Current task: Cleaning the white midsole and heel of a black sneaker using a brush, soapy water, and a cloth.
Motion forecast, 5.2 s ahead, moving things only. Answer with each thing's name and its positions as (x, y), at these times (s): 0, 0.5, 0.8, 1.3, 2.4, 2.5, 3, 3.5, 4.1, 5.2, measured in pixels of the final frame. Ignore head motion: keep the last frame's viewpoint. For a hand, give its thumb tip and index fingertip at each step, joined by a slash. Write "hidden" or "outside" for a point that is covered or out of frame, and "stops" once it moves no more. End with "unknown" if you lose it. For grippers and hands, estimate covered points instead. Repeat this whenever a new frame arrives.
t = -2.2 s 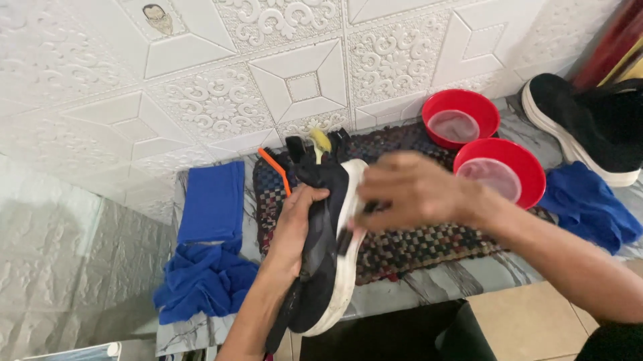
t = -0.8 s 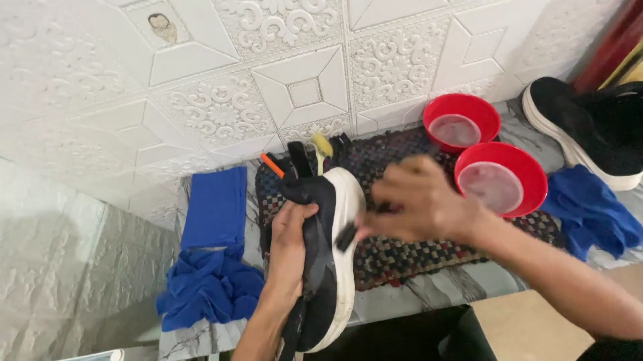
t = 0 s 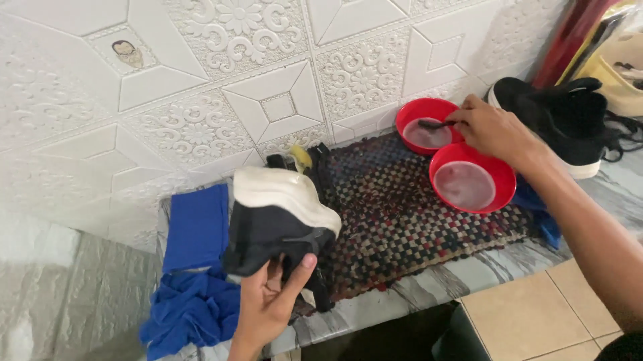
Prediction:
black sneaker with white sole: (283, 226) (281, 236) (290, 258) (311, 286) (269, 261) (273, 261) (269, 261) (303, 273) (302, 292) (261, 274)
black scrubbing brush: (444, 123) (490, 164) (458, 171) (367, 191) (439, 119) (443, 125) (486, 170) (380, 236) (346, 241) (440, 129)
left hand: (310, 263)/(282, 216) (232, 237)/(236, 204) (252, 232)/(256, 219) (299, 245)/(281, 279) (250, 242)/(245, 228) (251, 240)/(247, 227) (245, 246)/(239, 229) (295, 237)/(271, 267) (301, 254)/(268, 285) (239, 252)/(224, 239)
right hand: (458, 127)/(445, 119) (506, 175)/(499, 155) (463, 183)/(455, 170) (349, 207)/(353, 213) (452, 121)/(438, 113) (459, 129)/(445, 120) (510, 179)/(499, 160) (363, 253)/(363, 251) (327, 242)/(339, 250) (454, 132)/(441, 124)

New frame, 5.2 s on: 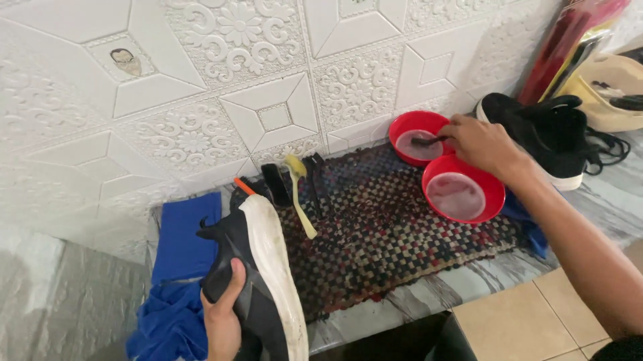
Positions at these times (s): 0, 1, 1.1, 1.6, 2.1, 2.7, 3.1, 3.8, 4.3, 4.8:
black sneaker with white sole: (259, 283) (306, 290) (308, 295) (305, 291) (298, 285) (269, 277) (297, 283) (290, 282) (264, 275) (259, 264)
black scrubbing brush: (435, 140) (374, 268) (376, 218) (354, 261) (352, 249) (480, 177) (413, 245) (356, 254) (433, 135) (473, 190)
left hand: (238, 260)/(222, 246) (296, 269)/(284, 296) (299, 280)/(272, 309) (292, 273)/(301, 270) (276, 261)/(262, 259) (244, 261)/(228, 246) (284, 261)/(284, 250) (272, 259)/(271, 248) (243, 262)/(222, 240) (244, 263)/(235, 254)
right hand: (449, 143)/(436, 135) (363, 284)/(353, 274) (361, 235)/(358, 223) (337, 277)/(341, 267) (337, 267)/(344, 252) (497, 191)/(490, 170) (400, 258)/(398, 257) (344, 272)/(348, 257) (452, 142)/(437, 132) (489, 196)/(485, 182)

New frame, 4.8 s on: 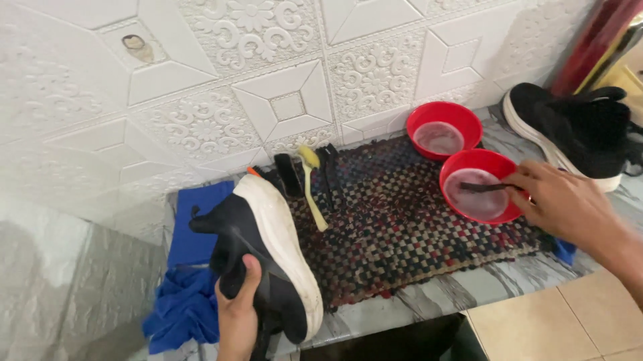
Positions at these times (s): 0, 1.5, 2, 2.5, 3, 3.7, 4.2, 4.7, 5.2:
black sneaker with white sole: (267, 256) (302, 277) (309, 278) (293, 276) (282, 279) (296, 277) (307, 293) (306, 285) (283, 276)
black scrubbing brush: (492, 188) (368, 219) (370, 225) (375, 232) (449, 131) (458, 179) (369, 234) (373, 239) (424, 117)
left hand: (252, 255)/(244, 244) (289, 261)/(297, 248) (296, 266)/(305, 270) (273, 257)/(283, 256) (262, 280)/(244, 276) (290, 269)/(289, 268) (303, 287)/(282, 311) (297, 286)/(264, 308) (271, 280)/(255, 282)
right hand: (510, 194)/(507, 179) (351, 234)/(355, 216) (355, 240)/(357, 222) (372, 242)/(370, 227) (467, 131)/(458, 124) (472, 198)/(455, 175) (359, 240)/(362, 242) (360, 245)/(355, 250) (431, 124)/(450, 126)

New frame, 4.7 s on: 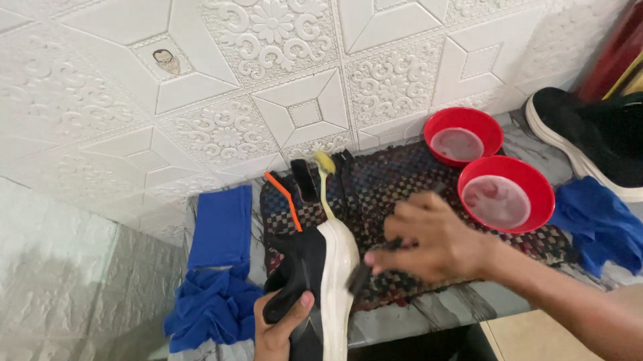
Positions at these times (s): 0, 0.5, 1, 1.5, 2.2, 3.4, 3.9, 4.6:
black sneaker with white sole: (320, 293) (297, 283) (291, 281) (284, 280) (317, 300) (286, 277) (298, 279) (325, 294)
black scrubbing brush: (387, 251) (440, 127) (479, 137) (513, 193) (388, 219) (475, 166) (514, 200) (385, 254)
left hand: (311, 293)/(278, 314) (285, 286)/(270, 287) (281, 304)/(276, 288) (273, 280)/(256, 280) (310, 290)/(311, 294) (275, 290)/(265, 275) (288, 288)/(280, 268) (315, 274)/(316, 267)
right hand: (374, 256)/(369, 260) (447, 135)/(467, 136) (500, 141)/(484, 132) (529, 203)/(524, 188) (372, 240)/(372, 229) (501, 184)/(490, 168) (545, 216)/(520, 193) (371, 275)/(380, 260)

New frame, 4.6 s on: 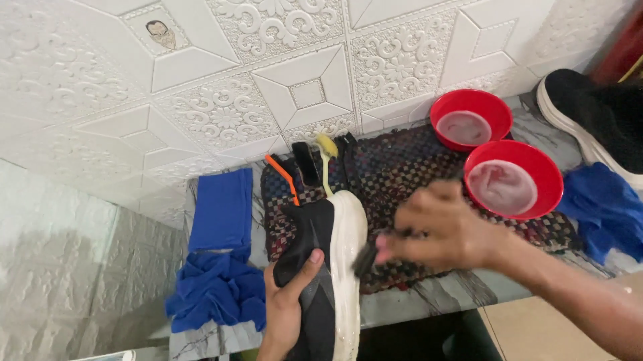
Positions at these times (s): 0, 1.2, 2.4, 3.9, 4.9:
black sneaker with white sole: (327, 278) (300, 265) (320, 209) (278, 235) (296, 224)
black scrubbing brush: (390, 239) (478, 96) (455, 171) (364, 166) (365, 168)
left hand: (317, 258)/(318, 251) (279, 252)/(282, 240) (322, 171)/(282, 195) (282, 205)/(264, 223) (287, 188)/(283, 196)
right hand: (375, 260)/(385, 245) (503, 105)/(498, 88) (458, 179)/(459, 171) (347, 177)/(367, 167) (344, 177)/(362, 168)

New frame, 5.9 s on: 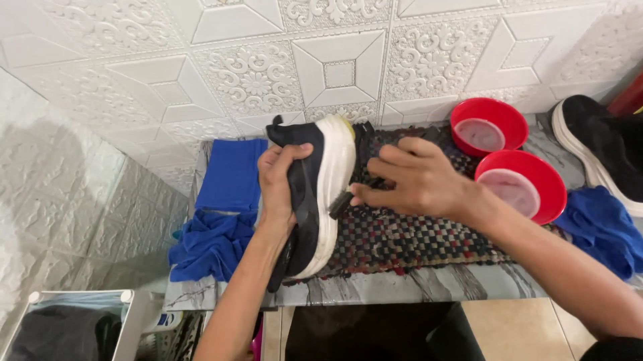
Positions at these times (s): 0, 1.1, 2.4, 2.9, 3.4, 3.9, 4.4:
black sneaker with white sole: (316, 196) (283, 157) (339, 246) (331, 250) (330, 254) (326, 255) (324, 255)
black scrubbing brush: (367, 187) (440, 159) (393, 166) (378, 170) (376, 181) (365, 204) (365, 212)
left hand: (308, 149)/(299, 158) (314, 204)/(265, 150) (347, 198)/(326, 231) (344, 199)/(325, 231) (338, 210)/(340, 222) (334, 213)/(334, 232) (331, 218)/(340, 212)
right hand: (355, 195)/(368, 194) (451, 170)/(444, 148) (369, 162)/(393, 172) (360, 167)/(391, 176) (371, 169)/(389, 195) (357, 190)/(327, 204) (336, 210)/(370, 223)

